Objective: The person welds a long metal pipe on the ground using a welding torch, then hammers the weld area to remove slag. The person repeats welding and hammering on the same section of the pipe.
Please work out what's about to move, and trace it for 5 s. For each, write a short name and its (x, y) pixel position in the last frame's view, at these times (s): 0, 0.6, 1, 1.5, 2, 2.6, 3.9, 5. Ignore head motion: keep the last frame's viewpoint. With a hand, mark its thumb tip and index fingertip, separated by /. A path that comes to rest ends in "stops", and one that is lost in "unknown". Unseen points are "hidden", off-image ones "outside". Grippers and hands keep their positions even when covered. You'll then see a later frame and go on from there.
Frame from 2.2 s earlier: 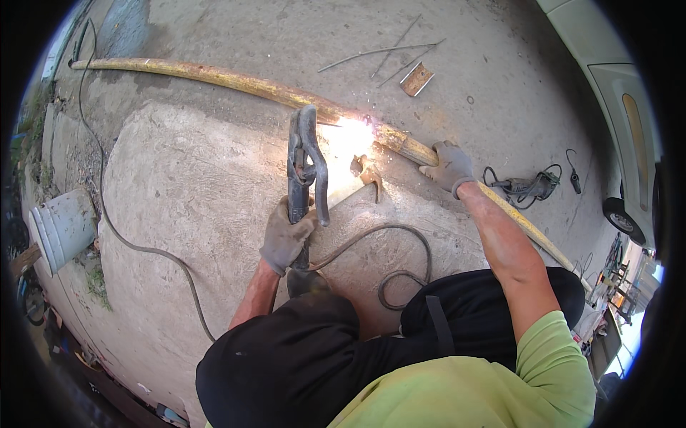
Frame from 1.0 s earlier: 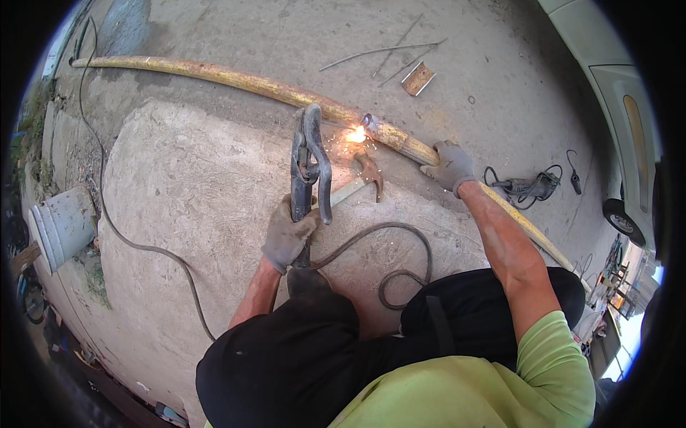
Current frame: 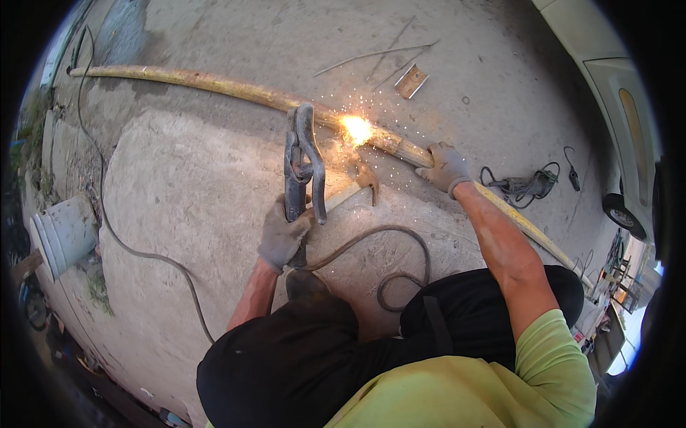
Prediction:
black welding electrode holder with rod: (297, 184) (237, 224) (379, 188) stops
claw hammer with pale green handle: (343, 195) (343, 195) (343, 195) (344, 199) (361, 193) (399, 133) (426, 129) (417, 130)
long rusty yellow metal pipe: (374, 136) (370, 133) (371, 133) (371, 134) (363, 132) (359, 134) (353, 136) (352, 137)
left hand: (310, 211)/(300, 199) (241, 228)/(247, 223) (246, 243)/(221, 232) (314, 240)/(308, 216) (306, 226)/(299, 212) (296, 186)/(294, 187) (335, 143)/(326, 167) (336, 145)/(325, 160)
right hand: (419, 171)/(428, 153) (420, 172)/(429, 153) (422, 172)/(430, 152) (478, 178)/(478, 161) (462, 195)/(466, 175) (452, 192)/(459, 173) (448, 192)/(459, 175) (446, 193)/(459, 175)

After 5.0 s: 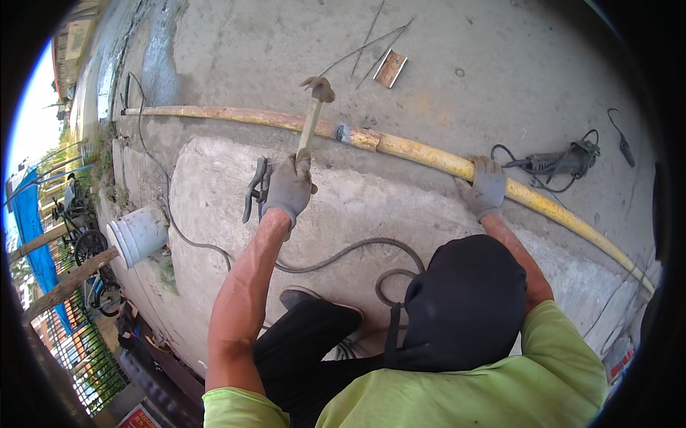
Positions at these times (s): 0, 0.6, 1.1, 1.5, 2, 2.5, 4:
claw hammer with pale green handle: (308, 134) (303, 135) (305, 124) (299, 145) (296, 124) (314, 150) (310, 160)
left hand: (305, 151)/(308, 164) (298, 153)/(304, 169) (300, 148)/(307, 162) (298, 167)/(308, 176) (298, 149)/(305, 155) (311, 171)/(313, 181) (305, 175)/(322, 189)

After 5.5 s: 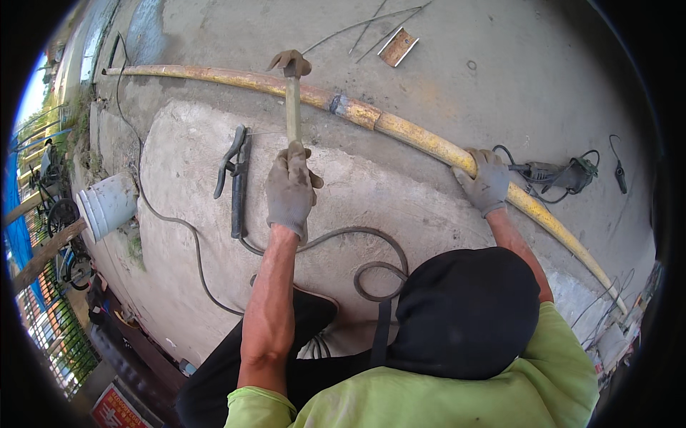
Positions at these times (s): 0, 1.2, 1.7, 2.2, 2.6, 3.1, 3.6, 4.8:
claw hammer with pale green handle: (294, 118) (318, 110) (293, 101) (282, 159) (286, 174) (316, 174) (350, 170) (310, 137)
left hand: (297, 144)/(307, 158) (316, 132)/(314, 146) (294, 133)/(307, 143) (285, 178)/(324, 172) (303, 198)/(338, 176) (323, 189)/(365, 175) (341, 168)/(384, 171) (331, 169)/(332, 173)

